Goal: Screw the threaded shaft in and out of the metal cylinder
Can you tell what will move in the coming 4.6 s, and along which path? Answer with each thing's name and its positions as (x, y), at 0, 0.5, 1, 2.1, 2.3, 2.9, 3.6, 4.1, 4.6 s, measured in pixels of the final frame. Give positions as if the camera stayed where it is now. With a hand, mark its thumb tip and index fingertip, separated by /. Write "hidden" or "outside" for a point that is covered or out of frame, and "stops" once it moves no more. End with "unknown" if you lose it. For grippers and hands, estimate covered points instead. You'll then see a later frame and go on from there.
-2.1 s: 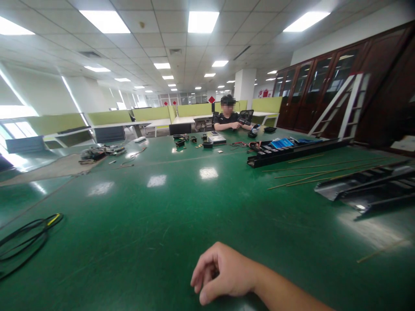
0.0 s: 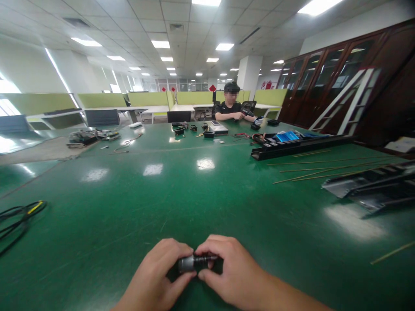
left hand: (189, 269)/(194, 260) (190, 270)/(195, 260) (187, 270)/(192, 255) (187, 269)/(192, 255) (186, 269)/(190, 254) (185, 269)/(188, 254) (184, 268)/(186, 252) stops
right hand: (205, 275)/(195, 262) (201, 270)/(196, 265) (203, 269)/(198, 265) (203, 271)/(201, 268) (202, 269)/(201, 267) (202, 268)/(202, 267) (203, 265)/(202, 263) stops

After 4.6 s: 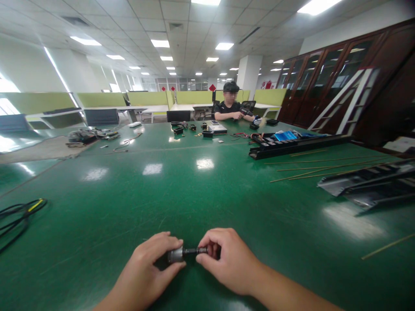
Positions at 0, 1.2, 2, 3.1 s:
metal cylinder with threaded shaft: (184, 253) (182, 251) (182, 251) (178, 247)
left hand: (180, 261)/(182, 246) (178, 259)/(180, 243) (179, 259)/(180, 244) (174, 254)/(176, 240)

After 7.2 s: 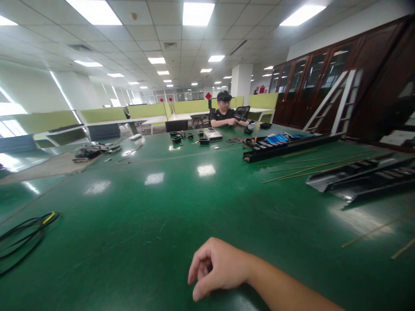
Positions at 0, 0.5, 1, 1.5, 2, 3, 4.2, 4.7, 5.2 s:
metal cylinder with threaded shaft: hidden hidden (130, 260) (186, 244) (192, 246) stops
right hand: outside/(190, 288) outside/(189, 288) (195, 269)/(193, 255) (203, 259)/(197, 242) (201, 255)/(195, 246) (199, 255)/(198, 253) stops

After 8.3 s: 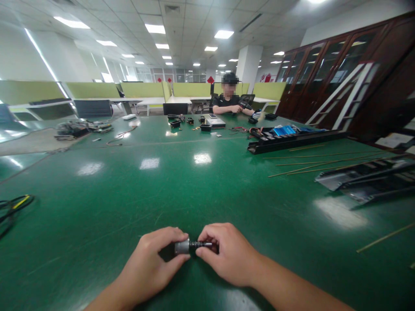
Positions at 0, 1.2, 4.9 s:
right hand: (200, 252)/(201, 251) (201, 248)/(203, 249) outside/(184, 284)

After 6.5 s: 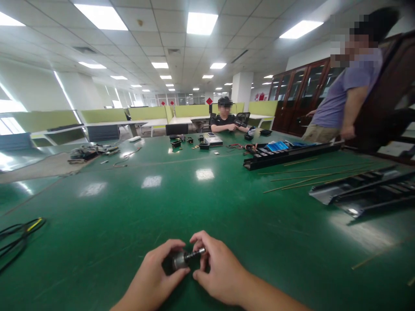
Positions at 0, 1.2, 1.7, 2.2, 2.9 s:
left hand: (183, 269)/(186, 249) (186, 266)/(186, 258) stops
right hand: (200, 276)/(192, 247) (197, 268)/(189, 261) (197, 268)/(190, 260) (197, 268)/(189, 263) (195, 268)/(190, 265)

